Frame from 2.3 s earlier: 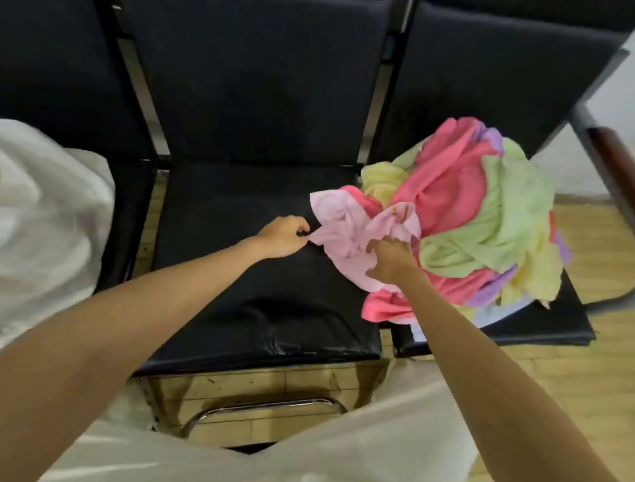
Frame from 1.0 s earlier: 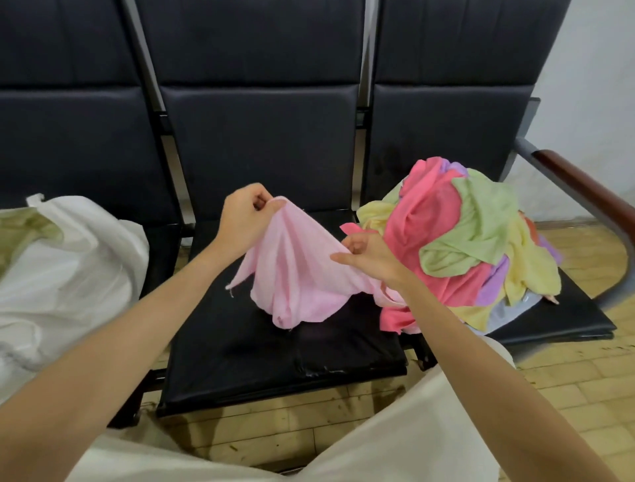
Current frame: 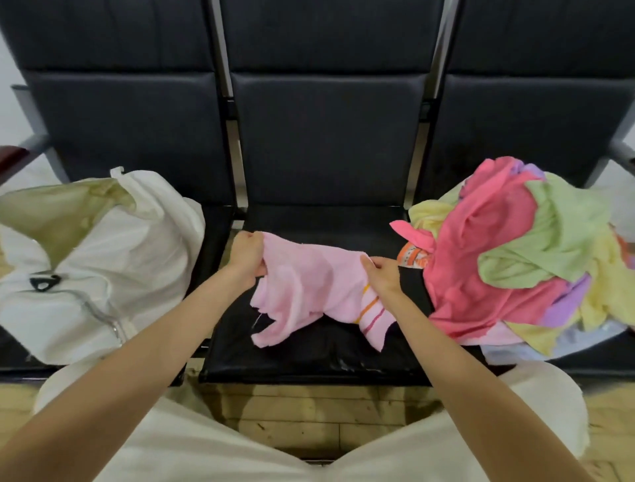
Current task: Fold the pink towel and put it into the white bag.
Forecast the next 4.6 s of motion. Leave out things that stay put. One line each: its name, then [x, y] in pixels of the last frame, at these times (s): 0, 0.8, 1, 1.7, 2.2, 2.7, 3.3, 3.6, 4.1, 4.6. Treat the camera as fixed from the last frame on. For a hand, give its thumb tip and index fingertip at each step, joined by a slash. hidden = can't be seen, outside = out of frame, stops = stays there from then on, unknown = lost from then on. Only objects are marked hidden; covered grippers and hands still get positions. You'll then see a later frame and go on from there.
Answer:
light pink striped towel: [316, 284] [318, 304] [319, 303] [318, 307] [315, 314] [314, 305] [306, 271] [290, 247] [266, 236] [279, 230]
left hand: [258, 239]/[265, 239] [275, 319]/[276, 315] [283, 315]/[278, 318] [316, 324]/[320, 327] [304, 271]/[294, 264] [286, 282]/[276, 271] [225, 224]/[228, 223] [195, 166]/[197, 158] [169, 135]/[177, 127] [159, 122]/[168, 111]
right hand: [364, 259]/[372, 273] [387, 305]/[390, 299] [378, 298]/[384, 296] [354, 342]/[351, 345] [348, 348]/[349, 343] [369, 311]/[370, 314] [384, 250]/[387, 254] [367, 215]/[378, 219] [352, 235]/[358, 229] [364, 183]/[368, 177]

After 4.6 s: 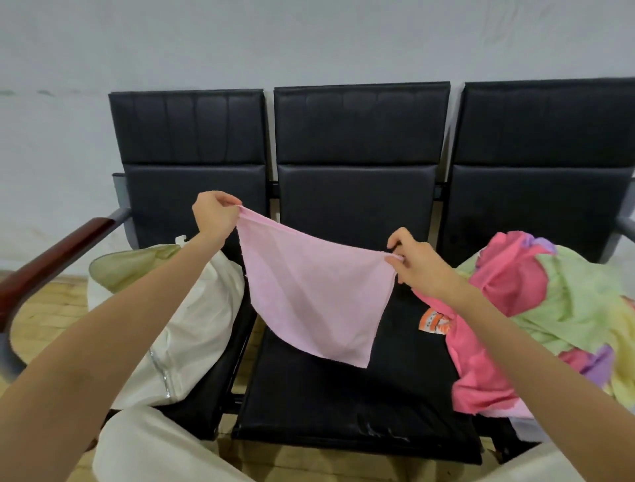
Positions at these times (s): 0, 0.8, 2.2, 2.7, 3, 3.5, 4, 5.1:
light pink striped towel: [317, 293] [345, 283] [342, 342] [339, 338] [339, 336] [335, 330] [329, 331] [303, 343]
left hand: [233, 210]/[240, 202] [265, 201]/[272, 200] [265, 388]/[264, 384] [383, 410]/[381, 391] [389, 380]/[391, 371] [367, 370]/[368, 372] [339, 372]/[332, 368] [260, 380]/[254, 384]
right hand: [388, 257]/[390, 252] [427, 231]/[423, 233] [402, 392]/[399, 387] [403, 397]/[402, 388] [424, 372]/[420, 369] [396, 313]/[412, 318] [369, 292]/[371, 290] [299, 306]/[298, 304]

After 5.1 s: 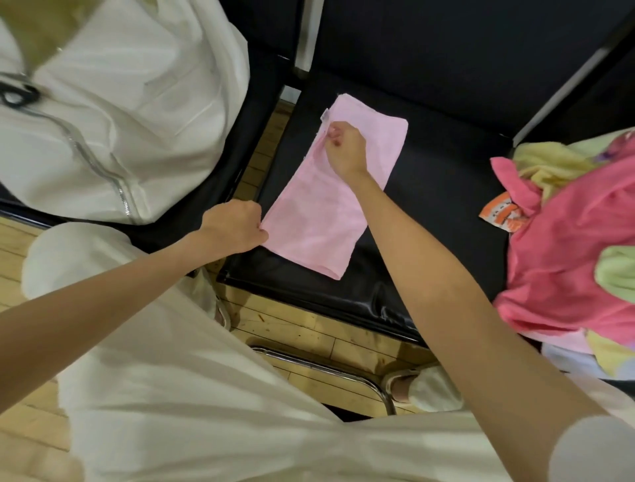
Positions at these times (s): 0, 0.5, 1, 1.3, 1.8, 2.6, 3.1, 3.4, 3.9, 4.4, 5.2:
light pink striped towel: [325, 194] [342, 190] [348, 194] [361, 221] [362, 211] [360, 208] [364, 231] [371, 252] [351, 239] [352, 241] [137, 51]
left hand: [259, 228]/[251, 231] [272, 257]/[287, 247] [304, 273]/[304, 249] [319, 275]/[316, 272] [327, 204]/[325, 212] [323, 261]/[335, 241] [329, 252]/[327, 256] [339, 225]/[341, 219] [318, 230]/[306, 202] [330, 237]/[309, 232] [56, 15]/outside
right hand: [330, 138]/[328, 134] [348, 279]/[333, 268] [351, 276]/[347, 269] [391, 279]/[386, 283] [397, 216]/[400, 218] [383, 274]/[378, 246] [397, 263]/[411, 273] [412, 236]/[404, 233] [384, 239]/[389, 230] [385, 250]/[389, 247] [190, 76]/[204, 56]

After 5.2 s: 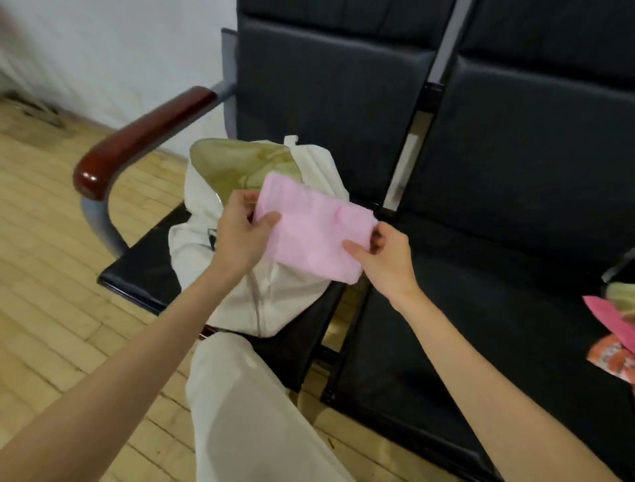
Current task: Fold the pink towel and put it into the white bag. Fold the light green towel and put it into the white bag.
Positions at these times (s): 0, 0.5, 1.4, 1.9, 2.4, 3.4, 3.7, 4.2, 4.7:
light pink striped towel: [314, 227] [260, 152] [281, 197] [270, 183] stops
left hand: [276, 210]/[261, 196] [226, 133]/[216, 130] [274, 183]/[270, 189] [315, 168]/[314, 161] [525, 274]/[522, 250] outside outside outside outside
right hand: [345, 242]/[354, 228] [281, 156]/[292, 139] [297, 168]/[301, 168] [405, 216]/[406, 204] [624, 353]/[632, 324] outside outside outside outside

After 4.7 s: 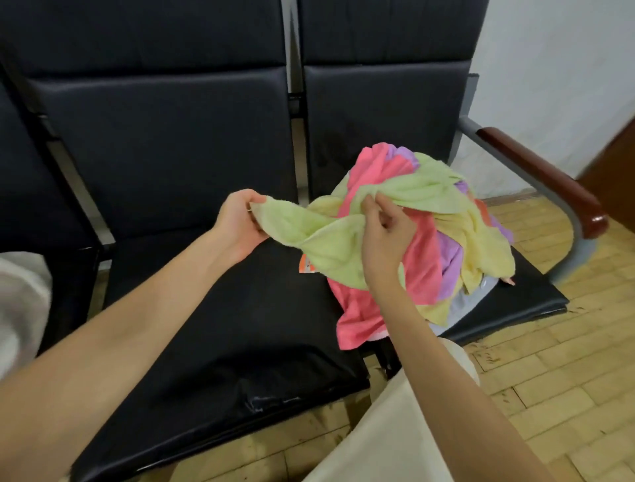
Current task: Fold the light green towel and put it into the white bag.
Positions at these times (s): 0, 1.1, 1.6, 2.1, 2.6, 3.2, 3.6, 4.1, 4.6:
light green towel: [349, 231] [207, 339] [243, 340] [246, 325] [245, 319] [238, 324] stops
left hand: [264, 203]/[275, 201] [136, 299]/[132, 295] [240, 290]/[245, 293] [196, 280]/[190, 289] [186, 277]/[183, 279] [144, 331]/[136, 336] [152, 328]/[160, 325] [152, 316]/[162, 315] [146, 318]/[150, 327]
right hand: [369, 199]/[371, 223] [251, 339]/[265, 322] [253, 334]/[259, 294] [268, 293]/[262, 295] [281, 263]/[284, 266] [284, 290]/[289, 297] [281, 268]/[278, 273] [274, 269]/[279, 275] [290, 268]/[294, 267]

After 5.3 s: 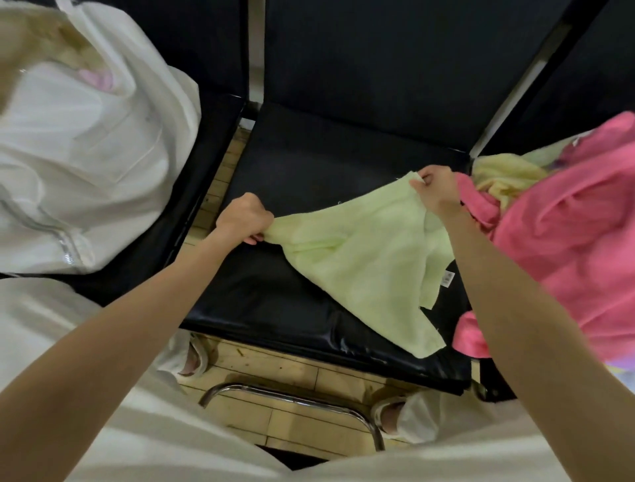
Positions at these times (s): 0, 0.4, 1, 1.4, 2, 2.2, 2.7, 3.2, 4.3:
light green towel: [375, 253] [376, 257] [355, 205] [375, 144] [364, 186] [384, 139] [399, 128] [330, 253] [326, 239]
left hand: [263, 216]/[267, 221] [264, 224]/[270, 226] [225, 121]/[232, 119] outside outside outside [233, 46]/[238, 47] [204, 279]/[204, 285] [382, 319]/[378, 321]
right hand: [414, 182]/[415, 185] [406, 182]/[412, 174] [507, 129]/[521, 137] outside outside outside [566, 156]/[574, 145] [397, 336]/[396, 325] [427, 293]/[414, 299]

